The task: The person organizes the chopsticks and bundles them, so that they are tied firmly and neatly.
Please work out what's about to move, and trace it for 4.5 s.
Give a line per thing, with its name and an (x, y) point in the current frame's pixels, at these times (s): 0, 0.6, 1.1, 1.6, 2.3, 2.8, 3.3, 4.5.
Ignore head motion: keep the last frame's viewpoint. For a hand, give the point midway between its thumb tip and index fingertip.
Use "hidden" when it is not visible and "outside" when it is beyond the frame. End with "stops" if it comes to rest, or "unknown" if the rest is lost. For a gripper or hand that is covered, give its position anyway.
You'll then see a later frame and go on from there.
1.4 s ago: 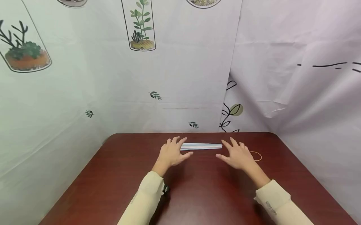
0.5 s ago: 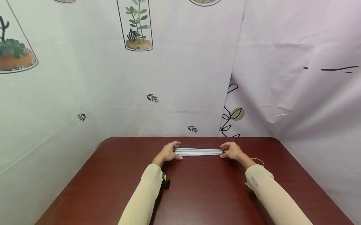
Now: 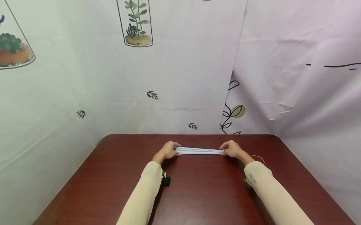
left hand: (178, 152) (178, 154) (179, 154) (179, 154) (179, 157) (178, 158) (178, 157) (178, 161)

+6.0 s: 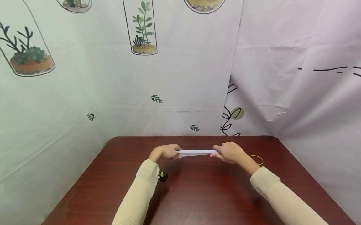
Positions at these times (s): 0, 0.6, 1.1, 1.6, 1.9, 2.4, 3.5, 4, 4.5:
bundle of pastel chopsticks: (202, 153) (203, 149) (205, 148) (207, 146) (207, 143) (207, 141) (206, 138) (207, 135) (208, 134)
left hand: (176, 160) (180, 158) (184, 154) (188, 149) (192, 143) (196, 143) (193, 139) (193, 136) (195, 135)
right hand: (214, 157) (213, 149) (216, 149) (218, 146) (217, 144) (217, 144) (214, 141) (215, 138) (217, 136)

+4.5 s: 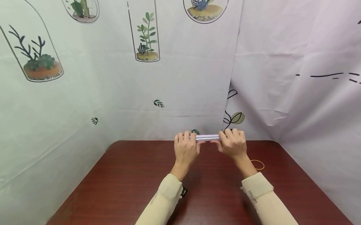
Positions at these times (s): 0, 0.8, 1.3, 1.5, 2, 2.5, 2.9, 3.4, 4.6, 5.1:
right hand: (217, 139) (216, 139) (216, 136) (216, 136) (216, 136) (216, 134) (228, 122) (240, 115) (247, 138) (255, 165)

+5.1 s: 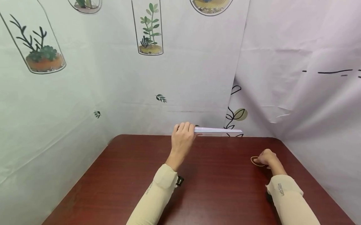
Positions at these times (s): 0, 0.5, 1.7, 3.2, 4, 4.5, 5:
yellow rubber band: (258, 161) (260, 163) (236, 132) (223, 133) stops
right hand: (258, 162) (263, 163) (237, 128) (223, 130) (229, 129) (227, 134) (224, 133)

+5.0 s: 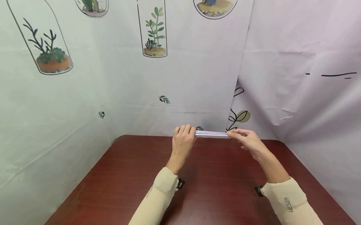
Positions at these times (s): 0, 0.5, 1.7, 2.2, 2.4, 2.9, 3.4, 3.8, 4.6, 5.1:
right hand: (227, 135) (221, 137) (234, 133) (231, 134) (234, 131) (237, 134) (228, 138) (230, 137) (222, 138) (228, 138)

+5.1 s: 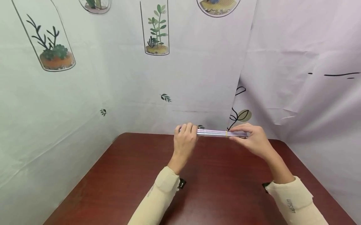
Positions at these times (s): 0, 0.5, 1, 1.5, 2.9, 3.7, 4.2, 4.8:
yellow rubber band: (227, 134) (223, 135) (223, 135) (222, 135) (218, 136) (219, 134) (218, 134) (214, 130)
left hand: (194, 131) (194, 131) (196, 133) (198, 133) (198, 135) (202, 135) (199, 135) (197, 132)
right hand: (230, 137) (220, 138) (224, 137) (220, 138) (219, 138) (223, 134) (222, 133) (219, 130)

